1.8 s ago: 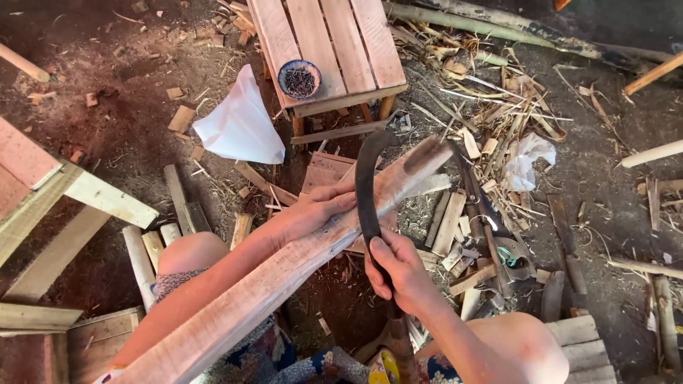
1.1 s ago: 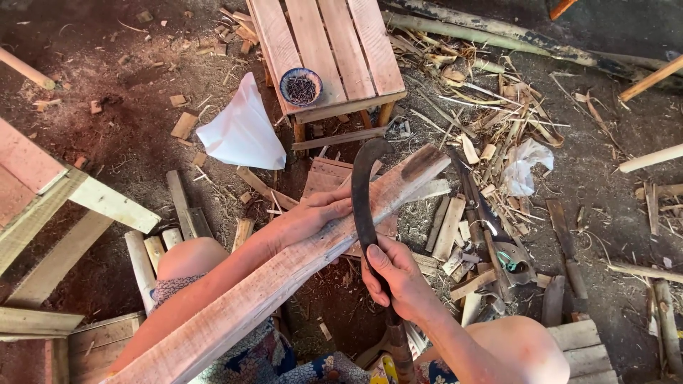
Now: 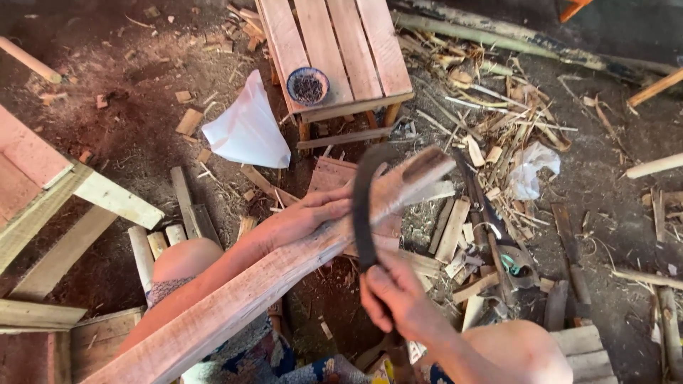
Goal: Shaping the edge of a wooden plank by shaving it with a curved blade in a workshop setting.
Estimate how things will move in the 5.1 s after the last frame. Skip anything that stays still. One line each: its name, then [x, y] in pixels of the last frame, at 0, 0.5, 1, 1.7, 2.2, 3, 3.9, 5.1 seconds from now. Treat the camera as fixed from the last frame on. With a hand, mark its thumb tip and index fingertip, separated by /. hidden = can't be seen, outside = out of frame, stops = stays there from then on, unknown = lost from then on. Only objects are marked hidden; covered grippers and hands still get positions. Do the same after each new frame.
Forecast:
long wooden plank: [286, 267] [279, 269] [279, 252] [286, 253] [293, 260] [291, 251] [280, 253] [269, 264]
curved sickle blade: [368, 261] [435, 244] [405, 237] [384, 250] [381, 262] [380, 243] [449, 226] [420, 231]
left hand: [345, 206]/[361, 190] [337, 203]/[353, 186] [325, 187]/[343, 165] [327, 195]/[350, 172] [338, 205]/[358, 179] [332, 189]/[352, 169] [325, 187]/[348, 172] [337, 203]/[359, 192]
right hand: [377, 250]/[361, 276] [439, 231]/[429, 244] [401, 232]/[409, 209] [386, 239]/[397, 226] [426, 197]/[422, 186] [378, 238]/[402, 225] [456, 203]/[426, 202] [413, 239]/[396, 246]

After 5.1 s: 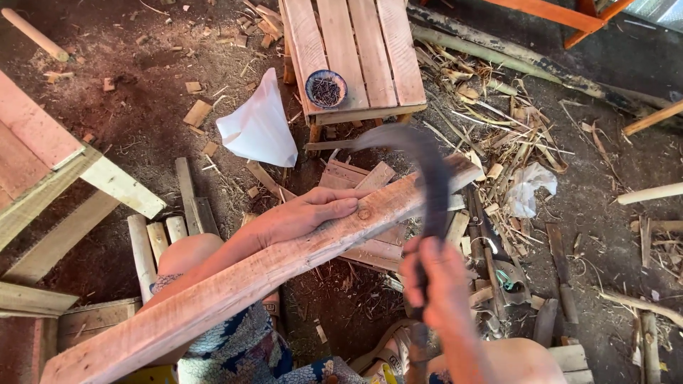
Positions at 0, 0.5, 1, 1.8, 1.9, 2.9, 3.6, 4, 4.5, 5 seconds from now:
curved sickle blade: [432, 240] [448, 243] [391, 260] [436, 241] [389, 257] [408, 256] [446, 243] [449, 245] [445, 247] [417, 252]
left hand: [353, 207]/[373, 197] [354, 209]/[377, 196] [357, 210]/[379, 195] [355, 207]/[378, 192] [359, 208]/[381, 194] [357, 212]/[379, 200] [357, 211]/[378, 197] [353, 189]/[373, 181] [361, 203]/[389, 198] [370, 215]/[388, 224]
right hand: [425, 247]/[407, 253] [434, 248]/[414, 252] [392, 260]/[378, 268] [421, 252]/[403, 259] [391, 259]/[378, 265] [401, 266]/[385, 274] [439, 248]/[420, 255] [443, 250]/[425, 257] [440, 250]/[423, 259] [404, 261]/[391, 269]

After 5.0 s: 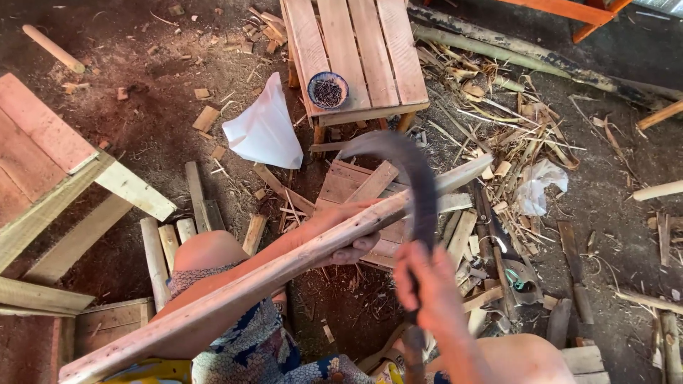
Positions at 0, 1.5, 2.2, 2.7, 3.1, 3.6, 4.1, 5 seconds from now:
long wooden plank: [290, 263] [299, 246] [301, 253] [299, 252] [300, 251] [333, 241] [305, 202] [271, 129]
curved sickle blade: [422, 243] [456, 230] [359, 254] [362, 244] [347, 254] [455, 221] [482, 233] [454, 230]
left hand: [374, 207]/[393, 216] [328, 156]/[347, 165] [365, 171]/[374, 184] [370, 174]/[382, 178] [374, 178]/[392, 174] [350, 166]/[352, 173] [342, 145]/[360, 158] [264, 131]/[309, 135]
right hand: [409, 252]/[396, 260] [450, 235]/[436, 245] [354, 259]/[344, 273] [349, 257]/[341, 271] [347, 259]/[340, 279] [454, 217]/[439, 228] [478, 225]/[463, 233] [446, 220]/[436, 228]

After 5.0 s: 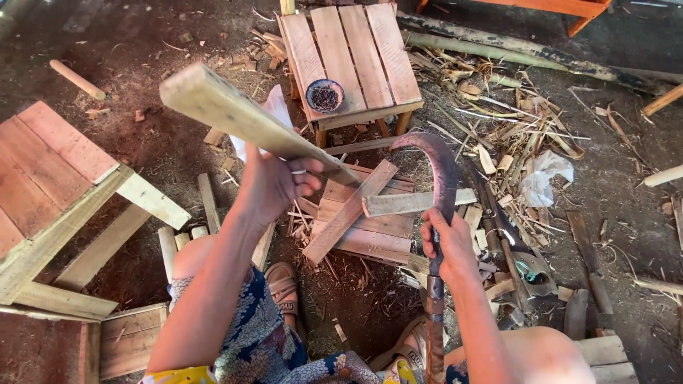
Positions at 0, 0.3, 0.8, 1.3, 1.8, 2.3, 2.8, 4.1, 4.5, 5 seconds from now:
long wooden plank: [261, 130] [251, 127] [262, 137] [264, 137] [267, 144] [266, 142] [269, 153] [282, 139] [268, 149] [262, 160]
curved sickle blade: [442, 217] [413, 222] [321, 199] [299, 180] [280, 190] [289, 189] [281, 192] [320, 187] [314, 199] [303, 208]
left hand: [255, 132]/[298, 134] [230, 122]/[245, 139] [273, 154]/[270, 132] [282, 161]/[279, 143] [282, 163]/[279, 153] [285, 167]/[283, 154] [283, 172]/[281, 158] [294, 166]/[288, 145] [289, 171]/[279, 159] [280, 175]/[276, 163]
right hand: [433, 207]/[425, 216] [431, 192]/[391, 206] [327, 178]/[304, 202] [308, 161]/[282, 193] [285, 179]/[272, 203] [295, 179]/[280, 201] [287, 185]/[276, 209] [331, 176]/[312, 200] [327, 185]/[312, 213] [312, 190]/[301, 223]

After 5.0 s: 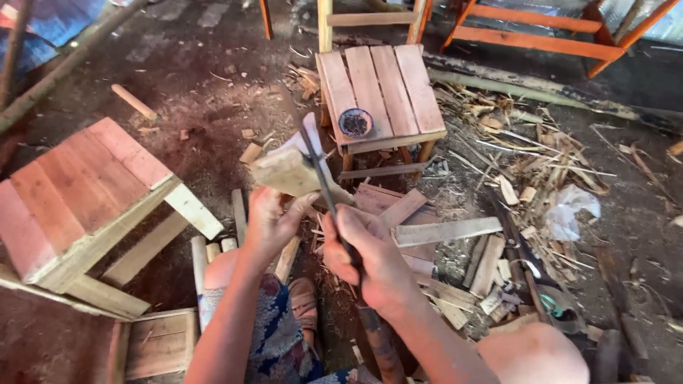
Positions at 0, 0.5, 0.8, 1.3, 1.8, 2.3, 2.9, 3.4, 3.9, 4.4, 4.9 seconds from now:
long wooden plank: [296, 176] [304, 171] [301, 165] [294, 177] [293, 167] [279, 167] [288, 187] [316, 182] [287, 179] [278, 187] [276, 190]
curved sickle blade: [335, 217] [350, 217] [348, 210] [354, 239] [344, 223] [373, 214] [338, 211] [355, 202] [378, 219] [339, 206] [322, 214]
left hand: [311, 190]/[308, 179] [318, 194]/[311, 183] [318, 194]/[310, 182] [314, 191]/[304, 195] [312, 188]/[303, 181] [297, 193]/[292, 182] [308, 204]/[310, 192] [318, 198]/[318, 188] [303, 202]/[304, 190] stops
right hand: [345, 201]/[332, 230] [362, 212]/[350, 240] [354, 219]/[344, 237] [360, 210]/[352, 257] [353, 213]/[343, 242] [382, 210]/[345, 206] [344, 202]/[320, 175] [366, 190]/[354, 169] [387, 213]/[345, 191] [334, 201]/[327, 178] [331, 208]/[306, 172]

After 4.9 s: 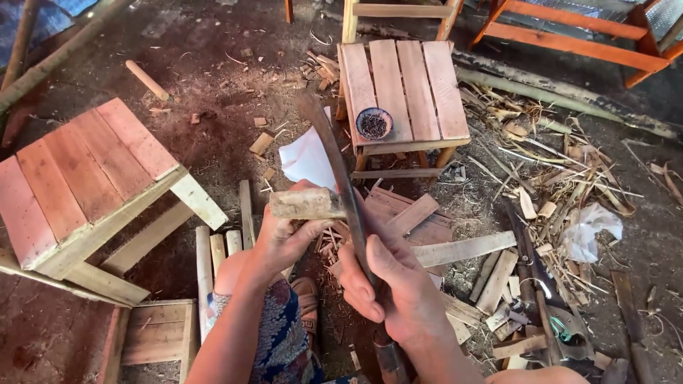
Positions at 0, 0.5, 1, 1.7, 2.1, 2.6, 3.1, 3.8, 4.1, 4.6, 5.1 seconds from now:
long wooden plank: [307, 205] [281, 175] [288, 135] [277, 142] [270, 149] [262, 160] [277, 162] [349, 241] [350, 266] [349, 269] [341, 267]
curved sickle blade: [361, 243] [429, 243] [435, 275] [443, 286] [450, 280] [383, 253] [462, 282] [397, 295] [371, 285] [344, 295] [332, 305]
left hand: [335, 223]/[337, 207] [302, 192]/[299, 167] [328, 171]/[326, 164] [229, 130]/[265, 122] [215, 143]/[263, 135] [219, 153]/[258, 153] [218, 154]/[260, 141] [379, 176]/[393, 181] [403, 202]/[413, 211] [409, 225]/[425, 241] [402, 216]/[418, 231]
right hand: [373, 240]/[345, 193] [434, 239]/[418, 230] [441, 267]/[422, 258] [444, 293]/[437, 286] [455, 284]/[444, 282] [379, 251]/[373, 253] [460, 293]/[440, 278] [401, 307]/[376, 299] [372, 290]/[365, 299] [338, 306]/[333, 313] [331, 316]/[327, 325]

